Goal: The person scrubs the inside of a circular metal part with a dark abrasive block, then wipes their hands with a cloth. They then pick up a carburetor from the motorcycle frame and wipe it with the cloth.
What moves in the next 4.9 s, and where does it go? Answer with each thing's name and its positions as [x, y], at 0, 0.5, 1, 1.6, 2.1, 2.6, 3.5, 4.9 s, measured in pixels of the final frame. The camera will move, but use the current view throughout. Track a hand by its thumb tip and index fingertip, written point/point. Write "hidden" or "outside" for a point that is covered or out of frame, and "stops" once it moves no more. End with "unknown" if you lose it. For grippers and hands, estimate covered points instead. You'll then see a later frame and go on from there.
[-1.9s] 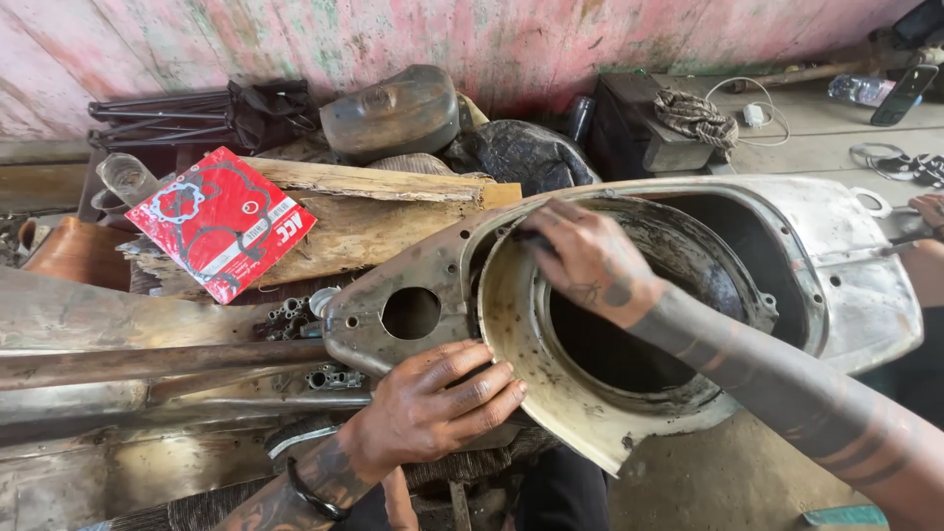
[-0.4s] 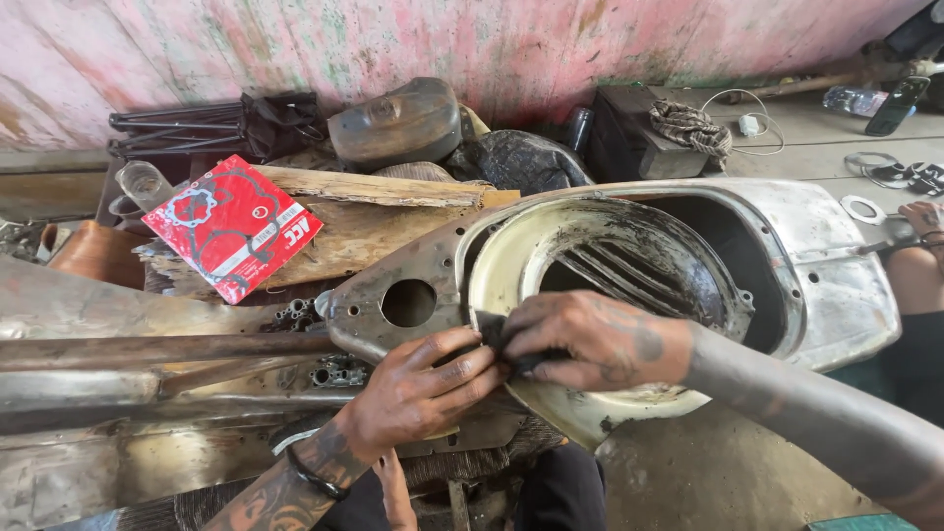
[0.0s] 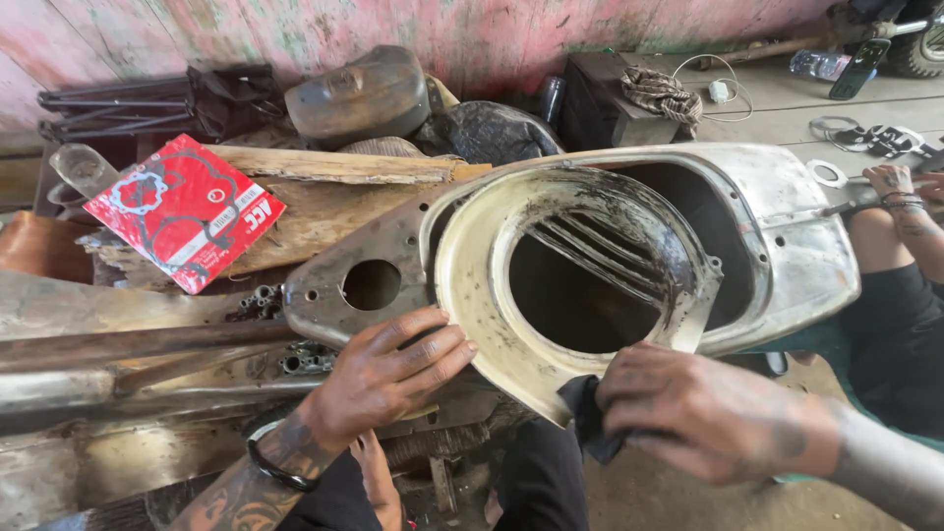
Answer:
cream circular metal fan cover: [575, 283] [579, 284] [577, 289] [587, 303] [597, 346] [579, 307] [565, 261] [567, 260]
black cloth rag: [592, 416] [532, 376] [469, 293] [479, 315] [599, 306] [643, 268] [477, 222] [501, 228]
left hand: [459, 368]/[471, 347] [458, 366]/[471, 351] [446, 367]/[472, 349] [499, 368]/[507, 351] [517, 513]/[513, 496] [474, 404]/[485, 421] [499, 401]/[441, 265] [501, 400]/[435, 300]
right hand: [624, 436]/[611, 436] [541, 367]/[516, 367] [487, 290]/[453, 273] [491, 334]/[481, 323] [583, 285]/[586, 268] [637, 236]/[636, 221] [472, 204]/[468, 182] [498, 219]/[495, 195]

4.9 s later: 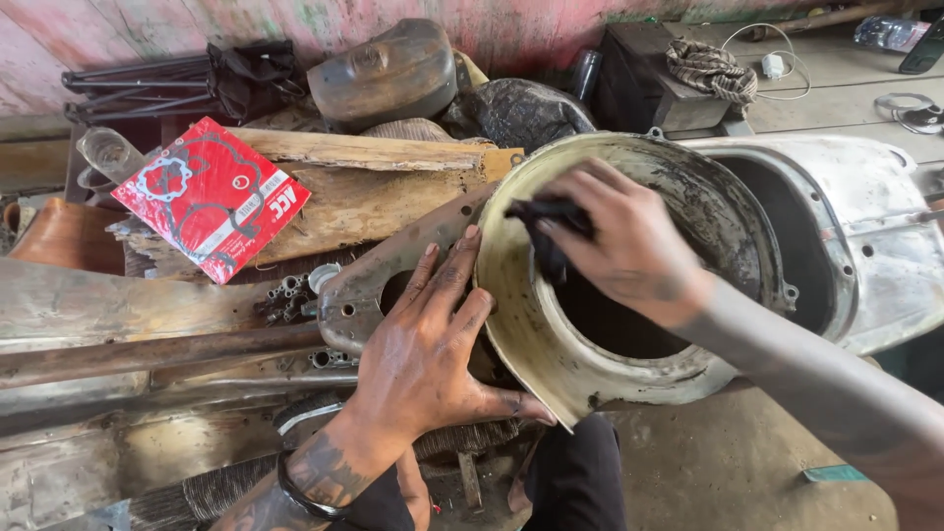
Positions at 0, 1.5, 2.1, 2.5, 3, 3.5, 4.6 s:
cream circular metal fan cover: [628, 273] [615, 268] [611, 270] [602, 271] [594, 278] [599, 277] [612, 271]
black cloth rag: [549, 232] [674, 393] [716, 339] [651, 377] [745, 185] hidden [675, 370]
left hand: [553, 427]/[477, 312] [539, 414]/[480, 309] [536, 415]/[470, 318] [530, 415]/[469, 311] [519, 413]/[474, 305] [530, 420]/[474, 288] [540, 410]/[471, 313]
right hand: [546, 222]/[543, 194] [688, 411]/[663, 385] [757, 361]/[717, 338] [700, 406]/[654, 382] [749, 209]/[725, 192] [705, 364]/[702, 347] [704, 362]/[674, 352]

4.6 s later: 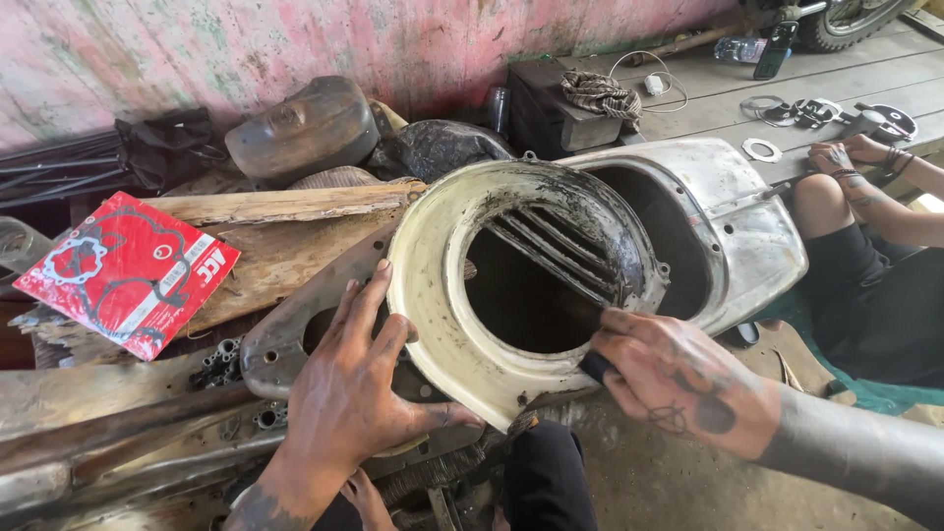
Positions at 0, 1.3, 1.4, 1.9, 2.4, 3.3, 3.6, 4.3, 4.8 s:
black cloth rag: [596, 364] [611, 430] [639, 361] [460, 257] [467, 318] [470, 269] [520, 347] [462, 259] [475, 294]
left hand: [476, 423]/[401, 343] [471, 418]/[419, 339] [472, 417]/[421, 340] [474, 421]/[403, 359] [474, 420]/[404, 359] [475, 419]/[400, 365] stops
right hand: [617, 352]/[593, 347] [625, 401]/[605, 412] [657, 343]/[624, 348] [474, 272]/[456, 245] [480, 322]/[467, 306] [459, 265]/[467, 272] [499, 337]/[498, 339] [486, 247]/[467, 256] [479, 255]/[457, 250]

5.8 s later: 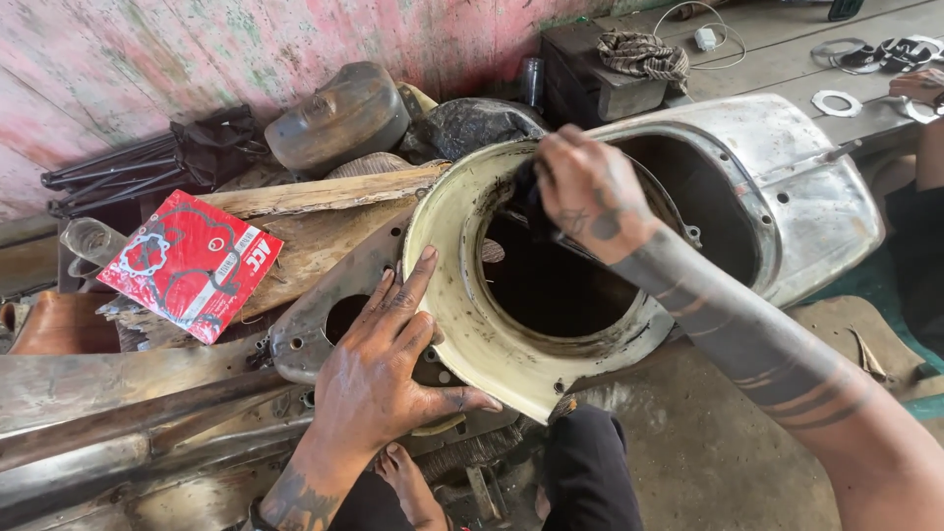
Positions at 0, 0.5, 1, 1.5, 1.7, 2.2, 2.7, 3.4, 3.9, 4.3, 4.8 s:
cream circular metal fan cover: [546, 271] [542, 270] [550, 269] [546, 268] [548, 273] [545, 276] [546, 274] [536, 278] [565, 292] [565, 287] [531, 279]
black cloth rag: [534, 195] [499, 312] [454, 233] [453, 216] [437, 272] [458, 198] [412, 237] [444, 202] [457, 302] [530, 408] [729, 273]
left hand: [494, 408]/[415, 355] [493, 407]/[425, 344] [495, 407]/[431, 334] [494, 408]/[433, 337] [494, 410]/[430, 336] [492, 408]/[429, 335] [488, 409]/[424, 336] [491, 415]/[422, 346] [491, 425]/[438, 332] [470, 428]/[435, 342] [465, 405]/[417, 345]
right hand: [536, 168]/[539, 169] [496, 319]/[481, 311] [471, 297]/[433, 254] [475, 254]/[438, 235] [479, 309]/[431, 304] [486, 217]/[447, 191] [437, 263]/[410, 242] [457, 198]/[452, 187] [466, 329]/[439, 303] [570, 449]/[549, 439] [740, 299]/[738, 280]

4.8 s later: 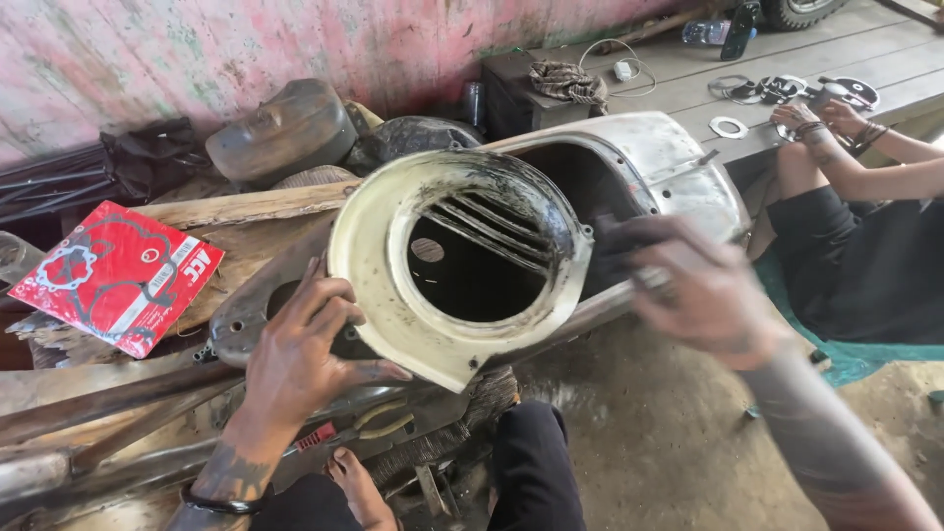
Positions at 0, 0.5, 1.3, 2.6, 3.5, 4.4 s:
cream circular metal fan cover: [459, 263] [451, 255] [456, 252] [464, 238] [467, 240] [471, 242]
black cloth rag: [619, 251] [585, 223] [607, 190] [425, 342] [374, 326] [431, 341]
left hand: [400, 377]/[355, 328] [399, 375]/[350, 326] [407, 370]/[352, 322] [415, 347]/[381, 290] [417, 355]/[375, 299] [409, 357]/[377, 301]
right hand: [630, 271]/[627, 256] [595, 228]/[583, 210] [612, 194]/[602, 180] [430, 346]/[433, 345] [391, 337]/[382, 327] [437, 354]/[427, 356]

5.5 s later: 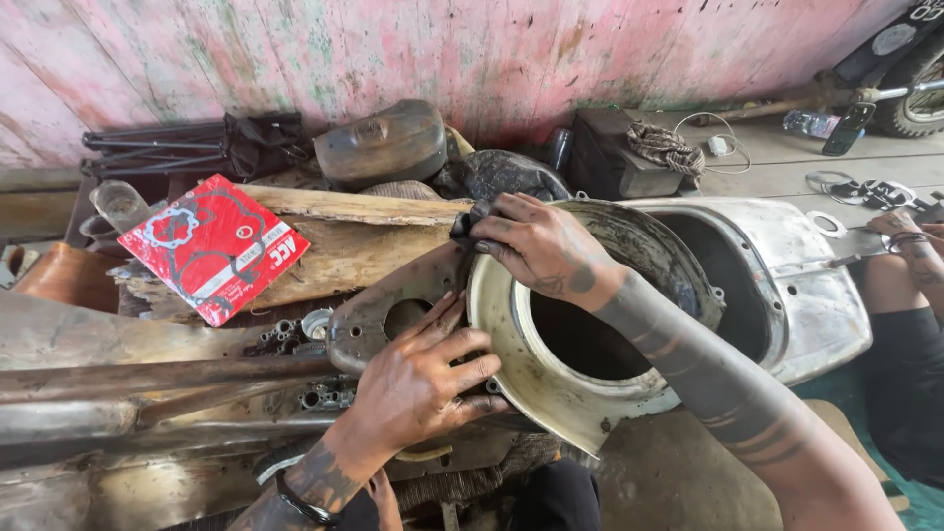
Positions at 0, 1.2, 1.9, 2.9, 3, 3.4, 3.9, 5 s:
cream circular metal fan cover: [593, 319] [588, 316] [588, 319] [579, 319] [578, 320] [570, 318] [559, 315] [598, 317]
black cloth rag: [469, 226] [503, 214] [597, 194] [705, 279] [727, 325] [812, 296] [816, 258] [858, 303]
left hand: [509, 404]/[493, 364] [508, 404]/[494, 360] [510, 409]/[496, 362] [488, 411]/[481, 368] [487, 411]/[481, 367] [476, 407]/[472, 363] [464, 403]/[463, 357] [545, 373]/[514, 304]
right hand: [484, 240]/[476, 227] [497, 225]/[499, 215] [590, 201]/[598, 195] [709, 297]/[709, 297] [731, 337]/[730, 332] [814, 293]/[811, 299] [826, 260]/[833, 227] [632, 376]/[631, 357]

